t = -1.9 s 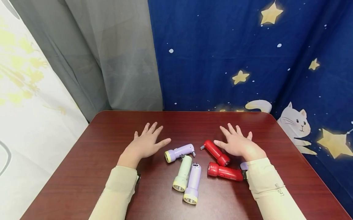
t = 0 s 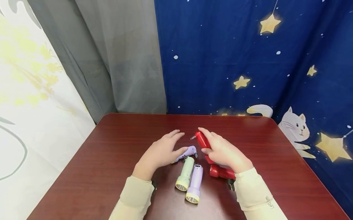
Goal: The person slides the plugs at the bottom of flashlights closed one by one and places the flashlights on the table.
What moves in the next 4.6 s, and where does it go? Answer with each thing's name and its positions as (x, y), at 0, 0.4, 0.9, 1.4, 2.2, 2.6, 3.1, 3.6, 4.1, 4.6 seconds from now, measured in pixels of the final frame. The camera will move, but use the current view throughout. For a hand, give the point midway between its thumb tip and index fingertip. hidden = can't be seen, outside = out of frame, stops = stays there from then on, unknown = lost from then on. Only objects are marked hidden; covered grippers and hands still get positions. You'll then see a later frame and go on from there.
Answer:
red flashlight: (205, 145) (199, 147) (193, 144) (191, 145) (195, 147) (190, 146) (190, 147) stops
left hand: (183, 142) (189, 143) (185, 137) (190, 138) (194, 142) (191, 144) (192, 144) (193, 147) (195, 151) (194, 150)
right hand: (198, 139) (193, 138) (189, 134) (188, 138) (189, 142) (188, 142) (190, 144) (190, 147) (193, 151) (194, 151)

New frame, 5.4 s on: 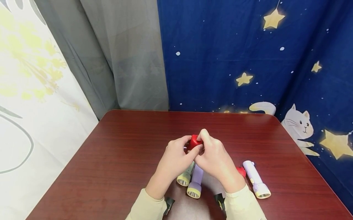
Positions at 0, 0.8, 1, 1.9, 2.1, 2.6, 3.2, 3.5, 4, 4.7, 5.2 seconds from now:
red flashlight: (194, 143) (200, 141) (200, 144) (171, 129) (161, 128) (151, 128) stops
red flashlight: (240, 172) (240, 172) (240, 172) (240, 172) (240, 172) (240, 172) (222, 161) (221, 162) (221, 164) (219, 162) (219, 161)
left hand: (196, 146) (193, 144) (194, 144) (166, 127) (157, 127) (146, 127) (145, 126) (146, 127) (146, 127) (146, 126) (149, 119)
right hand: (196, 146) (198, 134) (196, 135) (200, 147) (201, 152) (204, 160) (207, 164) (209, 166) stops

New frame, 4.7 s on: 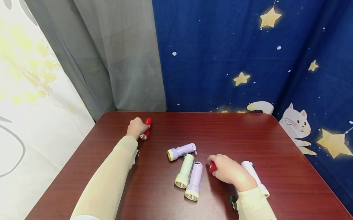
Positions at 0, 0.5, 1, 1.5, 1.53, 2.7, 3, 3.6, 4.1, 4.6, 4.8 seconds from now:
red flashlight: (215, 167) (215, 166) (212, 157) (203, 139) (203, 139) (185, 124) (191, 126) (194, 127) (197, 131) (198, 134) (199, 134)
left hand: (143, 128) (146, 120) (170, 131) (190, 135) (190, 134) (181, 117) (185, 119) (190, 121) (194, 126) (196, 128) (196, 128)
right hand: (209, 168) (208, 166) (207, 155) (198, 135) (198, 135) (190, 138) (192, 133) (197, 130) (198, 122) (194, 121) (195, 121)

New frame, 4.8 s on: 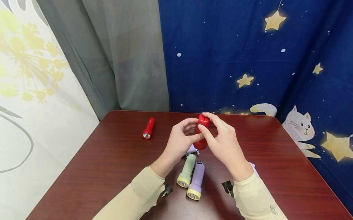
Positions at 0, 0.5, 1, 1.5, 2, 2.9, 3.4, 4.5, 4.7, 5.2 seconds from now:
red flashlight: (202, 131) (203, 135) (203, 134) (203, 134) (203, 134) (204, 133) (205, 132) (170, 123) (168, 127) (166, 127)
left hand: (200, 127) (201, 129) (201, 129) (201, 129) (201, 129) (202, 129) (203, 131) (168, 119) (166, 122) (161, 126)
right hand: (199, 120) (200, 122) (201, 122) (200, 123) (201, 124) (202, 124) (205, 119) (204, 123) (202, 128) (194, 151)

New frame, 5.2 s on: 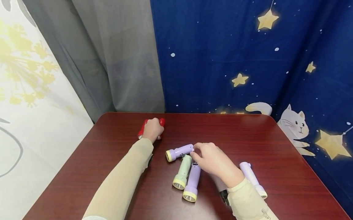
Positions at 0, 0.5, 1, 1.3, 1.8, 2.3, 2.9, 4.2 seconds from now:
purple flashlight with yellow rim: (193, 182) (193, 182) (192, 182) (196, 183) (198, 183) (200, 179) (200, 164) (192, 145)
left hand: (157, 128) (156, 129) (154, 130) (154, 130) (153, 128) (153, 125) (161, 117) (191, 142)
right hand: (189, 152) (188, 163) (189, 167) (192, 166) (194, 168) (196, 164) (197, 146) (193, 129)

